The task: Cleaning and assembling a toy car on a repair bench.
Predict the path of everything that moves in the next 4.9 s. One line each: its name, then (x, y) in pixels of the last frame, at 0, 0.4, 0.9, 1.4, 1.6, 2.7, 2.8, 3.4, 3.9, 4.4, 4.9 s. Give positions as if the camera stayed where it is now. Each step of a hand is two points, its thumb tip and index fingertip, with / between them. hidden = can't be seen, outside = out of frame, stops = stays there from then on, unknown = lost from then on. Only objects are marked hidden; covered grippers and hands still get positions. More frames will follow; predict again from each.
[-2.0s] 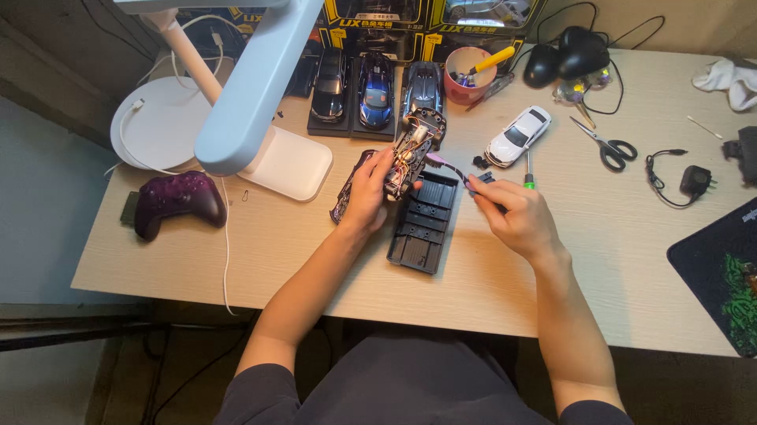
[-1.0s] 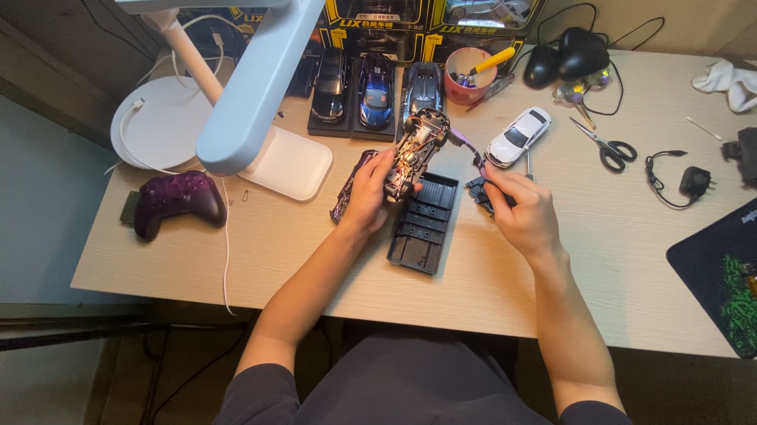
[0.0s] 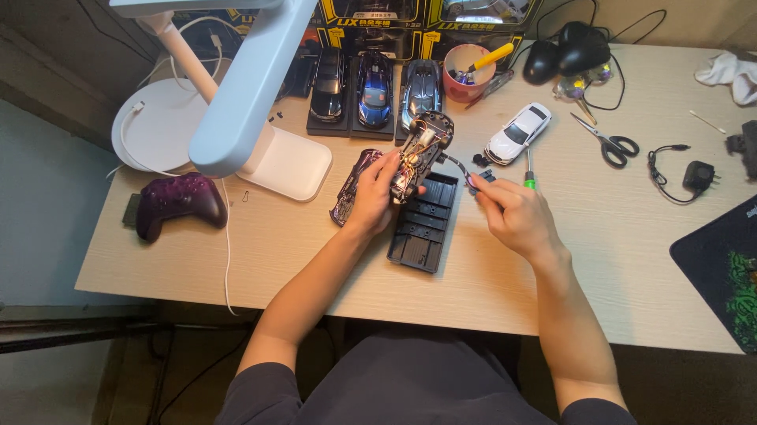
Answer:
toy car chassis with wires: (420, 157) (412, 152) (406, 146) (408, 148) (403, 148) (388, 155) (386, 153) (390, 155) (387, 153) (409, 171) (408, 171)
purple toothbrush: (470, 179) (478, 172) (454, 193) (469, 179) (461, 186) (451, 195) (448, 209) (457, 194) (461, 203) (484, 167) (470, 185)
left hand: (399, 156)/(407, 148) (391, 151)/(400, 143) (381, 148)/(400, 136) (383, 150)/(400, 139) (381, 148)/(400, 138) (381, 152)/(384, 156) (376, 150)/(378, 155) (386, 152)/(384, 160) (381, 149)/(380, 157) (402, 166)/(402, 173) (400, 165)/(400, 172)
right hand: (483, 195)/(469, 178) (487, 191)/(478, 174) (466, 200)/(454, 190) (480, 189)/(472, 182) (472, 195)/(460, 186) (461, 204)/(449, 196) (461, 213)/(448, 208) (469, 204)/(459, 197) (474, 209)/(462, 203) (489, 183)/(484, 167) (482, 195)/(473, 187)

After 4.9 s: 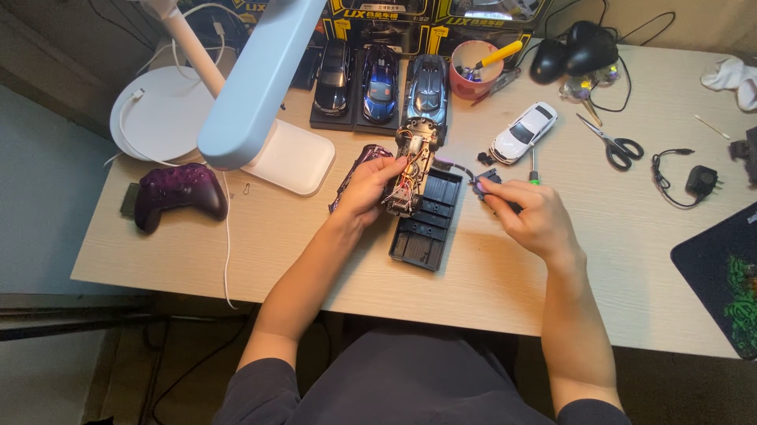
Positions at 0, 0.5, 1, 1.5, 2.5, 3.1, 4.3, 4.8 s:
toy car chassis with wires: (413, 168) (413, 167) (414, 170) (415, 169) (416, 168) (424, 185) (404, 165) (507, 268)
purple toothbrush: (477, 183) (491, 165) (488, 166) (483, 173) (485, 176) (495, 158) (536, 149) (585, 145)
left hand: (405, 161)/(405, 168) (407, 162)/(406, 168) (407, 162)/(405, 170) (407, 162)/(405, 169) (408, 161)/(406, 167) (421, 167)/(426, 156) (404, 147)/(399, 137) (488, 295)/(495, 242)
right hand: (489, 194)/(480, 185) (499, 182)/(493, 169) (496, 182)/(488, 168) (491, 187)/(484, 175) (495, 190)/(486, 179) (501, 177)/(497, 156) (537, 174)/(531, 153) (579, 169)/(575, 149)

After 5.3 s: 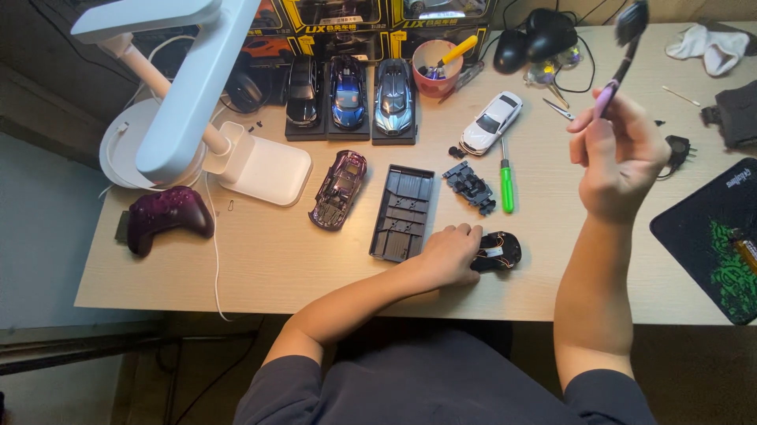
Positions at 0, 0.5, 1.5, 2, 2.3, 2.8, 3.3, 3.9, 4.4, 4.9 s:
toy car chassis with wires: (483, 253) (481, 248) (462, 253) stops
purple toothbrush: (608, 90) (673, 71) (674, 112) (637, 119) (626, 108) (571, 109) (512, 112) (444, 136) (437, 165) (420, 156)
black toy car interior piece: (470, 188) (470, 188) (477, 197) (481, 188) (436, 120) (377, 104) (411, 116) (418, 130) (412, 128) (393, 119)
left hand: (474, 276)/(472, 243) (467, 263)/(472, 244) (471, 187)/(487, 180) (463, 207)/(478, 177) (451, 151)/(443, 110) (397, 109)/(399, 97) (382, 81)/(429, 89) (390, 87)/(435, 98) (381, 83)/(429, 95) (352, 93)/(387, 83)
right hand: (598, 117)/(596, 92) (650, 101)/(653, 76) (658, 143)/(663, 118) (625, 144)/(623, 120) (615, 143)/(637, 92) (567, 151)/(590, 74) (520, 125)/(507, 110) (466, 141)/(425, 133) (456, 162)/(419, 164) (438, 161)/(397, 151)

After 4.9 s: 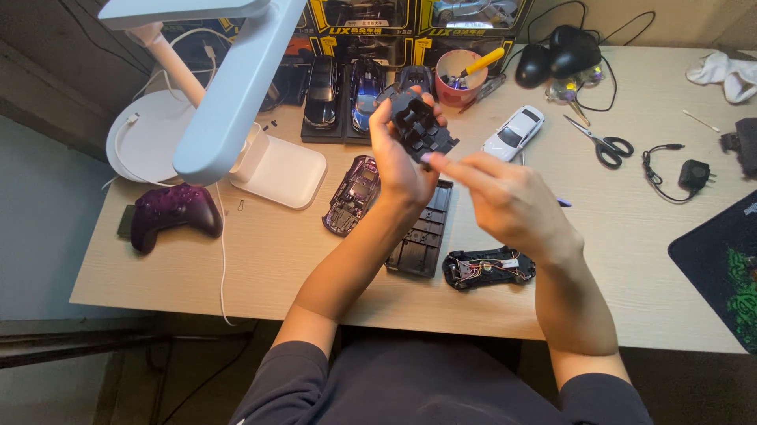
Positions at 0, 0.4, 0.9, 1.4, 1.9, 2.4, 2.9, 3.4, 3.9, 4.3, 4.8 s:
purple toothbrush: (455, 168) (459, 155) (443, 167) (447, 160) (454, 155) (450, 157) (458, 149) (443, 172) (448, 161) (450, 165) (449, 171)
black toy car interior piece: (420, 128) (410, 129) (410, 132) (412, 134) (416, 137) (414, 140) (413, 141) (412, 141) (409, 143) (417, 145) (416, 146)
left hand: (383, 99)/(419, 91) (371, 109)/(403, 92) (374, 113)/(399, 100) (378, 117)/(398, 103) (386, 118)/(411, 99) (380, 120)/(406, 104) (377, 120)/(405, 104) (377, 121)/(403, 107) (376, 124)/(401, 111) stops
right hand: (472, 174)/(432, 161) (472, 162)/(432, 146) (460, 172)/(420, 160) (462, 166)/(427, 152) (472, 161)/(437, 149) (468, 166)/(430, 153) (478, 160)/(437, 142) (459, 175)/(419, 166) (465, 170)/(425, 153) (468, 172)/(428, 158) (466, 181)/(426, 163)

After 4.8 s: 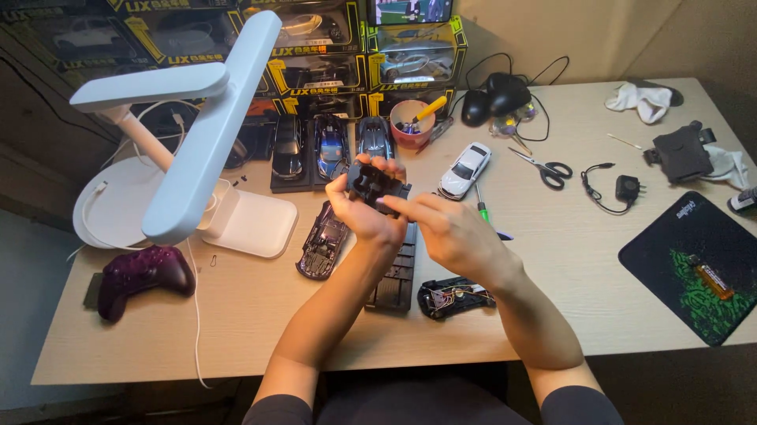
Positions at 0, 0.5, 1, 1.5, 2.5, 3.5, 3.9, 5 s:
purple toothbrush: (407, 208) (416, 190) (438, 191) (437, 194) (433, 203) (439, 203) (458, 174) (453, 182)
black toy car interior piece: (376, 188) (388, 176) (407, 187) (410, 192) (407, 191) (400, 188) (418, 197) (408, 194)
left hand: (341, 173)/(364, 160) (364, 142)/(394, 148) (389, 147)/(426, 164) (397, 149)/(432, 171) (393, 150)/(428, 171) (387, 145)/(427, 165) (400, 144)/(446, 175) (401, 145)/(441, 170)
right hand: (423, 215)/(385, 202) (417, 198)/(396, 176) (435, 192)/(420, 198) (440, 196)/(425, 201) (430, 206)/(423, 217) (445, 197)/(434, 203) (459, 176)/(449, 182) (458, 179)/(445, 186)

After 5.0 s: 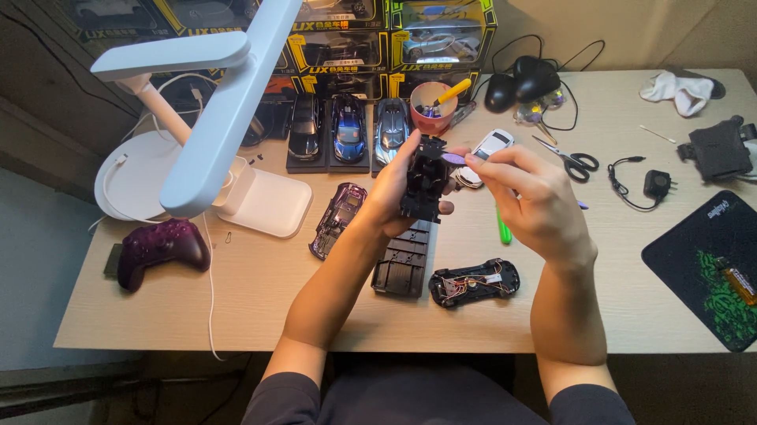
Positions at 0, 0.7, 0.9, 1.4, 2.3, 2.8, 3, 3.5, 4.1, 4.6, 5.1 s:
purple toothbrush: (475, 166) (466, 177) (472, 177) (473, 174) (479, 171) (463, 188) (462, 186) (502, 150) (487, 160) (467, 181) (464, 184)
black toy car interior piece: (426, 178) (432, 181) (433, 180) (436, 183) (431, 176) (438, 167) (436, 167) (433, 178) (432, 176) (430, 174) (436, 181)
left hand: (422, 126)/(462, 154) (425, 131)/(469, 155) (424, 130)/(469, 153) (429, 134)/(475, 158) (409, 125)/(459, 159) (401, 140)/(456, 161) (398, 146)/(453, 161) (412, 143)/(460, 149) (436, 135)/(451, 155) (431, 136)/(439, 157) (417, 152)/(467, 152)
right hand: (481, 164)/(467, 171) (464, 173)/(452, 180) (473, 174)/(463, 183) (469, 175)/(460, 181) (478, 170)/(471, 174) (464, 184)/(453, 192) (463, 181)/(456, 192) (507, 156)/(500, 145) (493, 165)/(478, 155) (472, 180)/(457, 183) (469, 186)/(454, 184)

